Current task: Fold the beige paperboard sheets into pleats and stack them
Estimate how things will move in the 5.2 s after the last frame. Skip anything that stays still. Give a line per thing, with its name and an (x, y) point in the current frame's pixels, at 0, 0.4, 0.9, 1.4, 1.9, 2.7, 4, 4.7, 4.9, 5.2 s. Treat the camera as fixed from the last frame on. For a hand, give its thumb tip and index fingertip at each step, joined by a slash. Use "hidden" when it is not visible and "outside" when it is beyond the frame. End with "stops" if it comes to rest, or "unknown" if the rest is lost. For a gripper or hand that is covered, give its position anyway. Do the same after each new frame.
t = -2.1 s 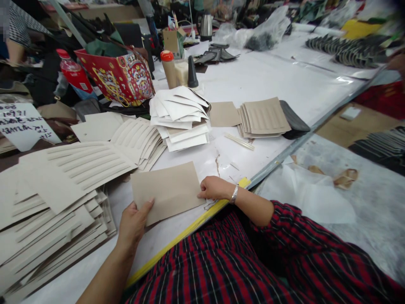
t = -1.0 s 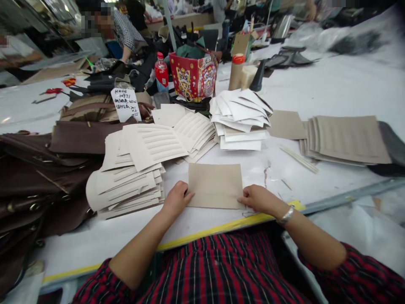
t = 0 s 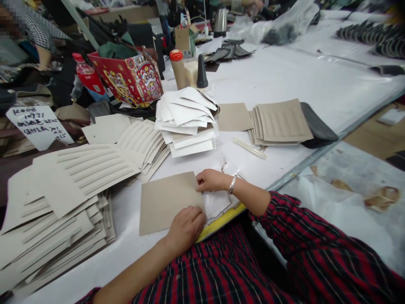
left hand: (203, 221)/(204, 220) (198, 212)/(204, 208) (201, 207)/(204, 206) (168, 241)/(178, 226) (141, 247)/(147, 233) (175, 219)/(169, 208) (170, 189)/(172, 183) (156, 195)/(156, 184) (160, 198)/(158, 185) (160, 245)/(158, 225)
right hand: (198, 191)/(200, 190) (197, 182)/(197, 179) (197, 175)/(194, 170) (194, 233)/(182, 226) (201, 230)/(190, 222) (180, 213)/(180, 205) (175, 185)/(172, 182) (201, 221)/(191, 211) (178, 222)/(176, 200) (170, 223)/(172, 199)

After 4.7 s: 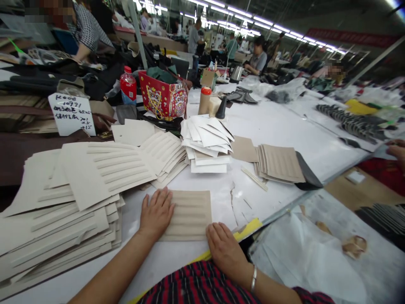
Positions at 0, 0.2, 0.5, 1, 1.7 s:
beige paperboard sheet: (182, 215) (184, 214) (180, 215) (178, 219) (188, 222)
left hand: (172, 204)/(173, 193) (175, 207)/(174, 194) (170, 257)/(171, 235) (201, 211)/(197, 193) (192, 247)/(182, 213)
right hand: (212, 238)/(203, 227) (191, 235)/(193, 213) (183, 235)/(188, 211) (256, 178)/(252, 175) unknown

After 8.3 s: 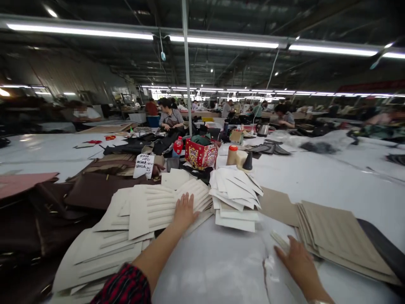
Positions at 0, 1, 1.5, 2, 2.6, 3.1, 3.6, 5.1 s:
beige paperboard sheet: hidden hidden (249, 176) (241, 250) (241, 280) (229, 290) (223, 289) (207, 278)
cream ribbed backing board: (193, 196) hidden hidden (199, 268) (199, 268) (199, 268) (199, 268) hidden
thin white release paper: hidden hidden hidden (247, 254) (240, 282) (244, 294) hidden outside
right hand: (277, 247)/(284, 239) (262, 184)/(264, 180) (259, 181)/(260, 182) (223, 263)/(225, 258) (220, 289)/(220, 291) outside unknown

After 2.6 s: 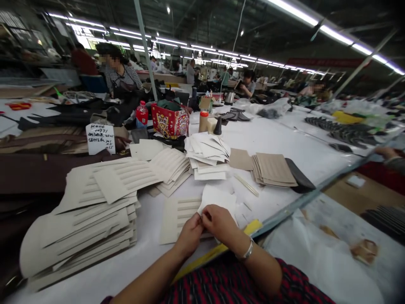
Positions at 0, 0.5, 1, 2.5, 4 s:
beige paperboard sheet: (218, 205) (210, 214) (205, 215) (193, 214) (192, 215)
thin white release paper: (218, 205) (219, 214) hidden (331, 245) (331, 245)
left hand: (209, 221)/(211, 216) (196, 211)/(196, 212) (189, 204)/(187, 199) (178, 221)/(174, 216) (170, 227)/(167, 222)
right hand: (204, 215)/(204, 217) (241, 214)/(239, 215) unknown

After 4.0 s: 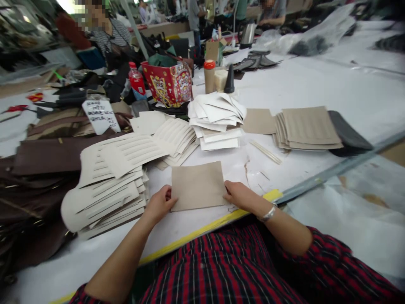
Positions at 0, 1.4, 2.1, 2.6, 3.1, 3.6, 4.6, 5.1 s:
left hand: (177, 197)/(175, 193) (222, 213)/(229, 206) (222, 209)/(227, 204) (222, 209)/(228, 203) (228, 203)/(226, 201) (227, 206)/(230, 202) (228, 201)/(227, 201) (225, 196)/(224, 196)
right hand: (224, 195)/(225, 192) (225, 192)/(227, 194) (226, 196)/(230, 200) (229, 195)/(233, 199) (227, 191)/(230, 195) (229, 194)/(229, 195) (226, 184)/(224, 183) (224, 173)/(222, 173)

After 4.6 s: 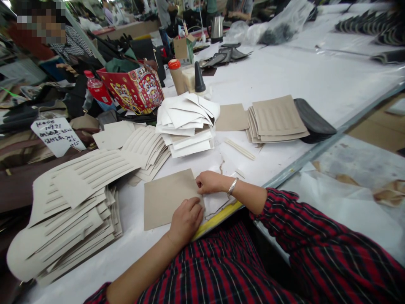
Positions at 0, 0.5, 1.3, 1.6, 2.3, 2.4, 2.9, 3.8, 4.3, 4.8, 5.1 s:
beige paperboard sheet: (172, 198) (172, 199) (172, 201) (172, 199) (166, 201) (165, 201) (162, 201) (164, 200) (165, 200) stops
left hand: (202, 211)/(203, 210) (201, 205)/(201, 205) (201, 204)/(201, 204) (171, 212)/(180, 205) (168, 236)/(176, 222) (159, 239)/(166, 225) (167, 221)/(168, 216) (165, 204)/(163, 200) (163, 197)/(162, 191) (166, 192)/(168, 183) (157, 194)/(156, 186)
right hand: (201, 192)/(200, 190) (198, 180)/(197, 179) (196, 172)/(196, 170) (203, 186)/(196, 182) (188, 227)/(178, 221) (192, 225)/(180, 220) (177, 218)/(172, 214) (175, 200)/(174, 196) (173, 192)/(172, 187) (171, 187)/(166, 182) (180, 179)/(179, 178)

